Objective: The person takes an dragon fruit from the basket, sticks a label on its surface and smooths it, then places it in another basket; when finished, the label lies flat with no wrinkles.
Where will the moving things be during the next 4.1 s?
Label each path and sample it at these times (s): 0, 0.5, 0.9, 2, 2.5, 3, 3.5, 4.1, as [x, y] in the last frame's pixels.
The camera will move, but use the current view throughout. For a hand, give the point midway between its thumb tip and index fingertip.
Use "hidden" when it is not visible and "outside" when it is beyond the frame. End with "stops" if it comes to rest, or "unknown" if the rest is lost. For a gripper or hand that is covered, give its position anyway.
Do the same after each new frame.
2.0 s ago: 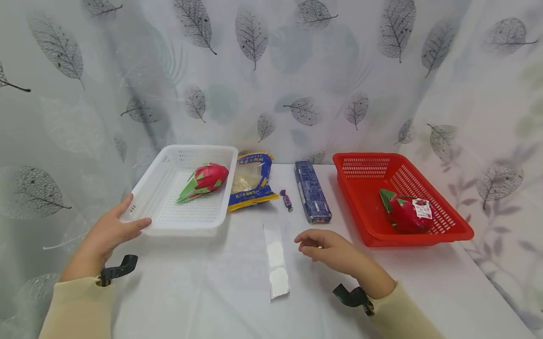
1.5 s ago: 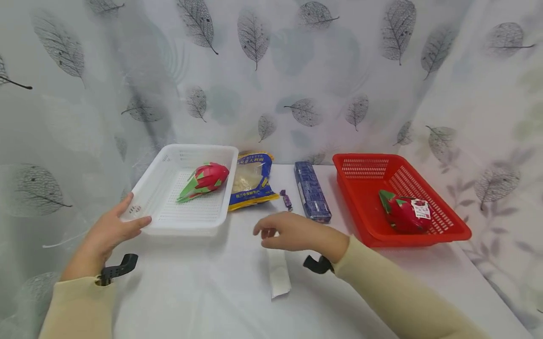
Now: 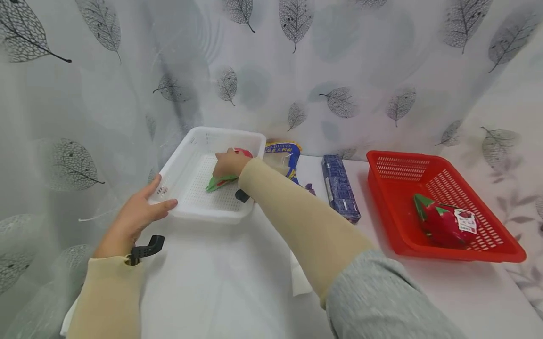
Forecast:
pink dragon fruit with green tips: [232, 165] [231, 189] [231, 192] [236, 143] [308, 172] [339, 228] [339, 251] [335, 250]
right hand: [219, 167] [225, 189] [228, 191] [237, 149] [309, 183] [338, 236] [339, 235] [338, 246]

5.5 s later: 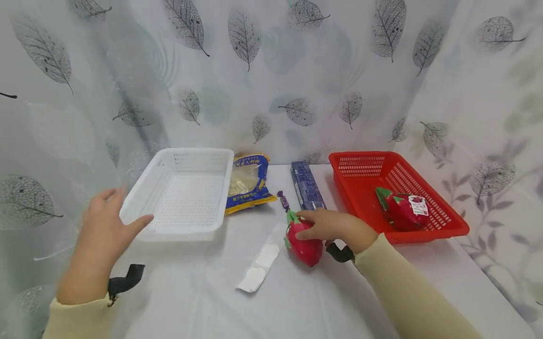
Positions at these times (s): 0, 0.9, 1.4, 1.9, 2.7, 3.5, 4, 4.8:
white label backing strip: [263, 262] [282, 235] [278, 221] [272, 201] [281, 203] [287, 207] [290, 212] [265, 264]
white and red fruit label: hidden hidden hidden [271, 187] [275, 189] [283, 196] [282, 196] [297, 183]
left hand: [157, 199] [275, 268] [266, 234] [265, 194] [273, 191] [281, 195] [280, 195] [273, 233]
right hand: [300, 230] [291, 207] [304, 200] [287, 186] [281, 193] [287, 185] [289, 186] [307, 175]

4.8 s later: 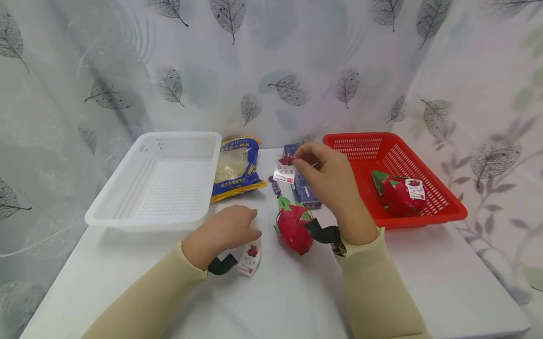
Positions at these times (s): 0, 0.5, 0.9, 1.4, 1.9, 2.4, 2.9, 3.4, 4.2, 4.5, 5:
white label backing strip: [251, 256] [230, 277] stops
white and red fruit label: [285, 169] [294, 177] [308, 215] [299, 225] stops
left hand: [262, 223] [287, 228] [296, 230] [294, 220] stops
right hand: [296, 161] [302, 173] [314, 213] [303, 226] [298, 225] [296, 219] [294, 214] [293, 216] [293, 216] [294, 213] [296, 213]

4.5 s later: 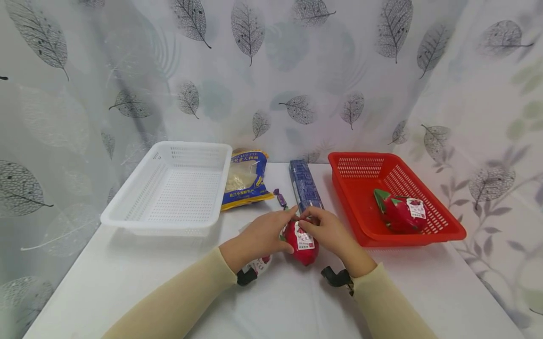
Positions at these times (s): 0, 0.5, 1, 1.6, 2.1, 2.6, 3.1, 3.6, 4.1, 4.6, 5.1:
pink dragon fruit with green tips: [302, 241] [302, 240] [302, 242] [303, 240] [314, 231] [389, 185] [394, 188] [379, 208] [375, 215] stops
white and red fruit label: [305, 235] [305, 236] [305, 236] [304, 232] [320, 226] [399, 192] [398, 179] [379, 198] [371, 207] [375, 215] [373, 215]
left hand: [298, 229] [299, 229] [300, 229] [296, 233] [299, 216] [355, 214] [369, 222] stops
right hand: [301, 223] [303, 223] [302, 222] [303, 231] [317, 224] [394, 181] [395, 177] [377, 201] [371, 213] stops

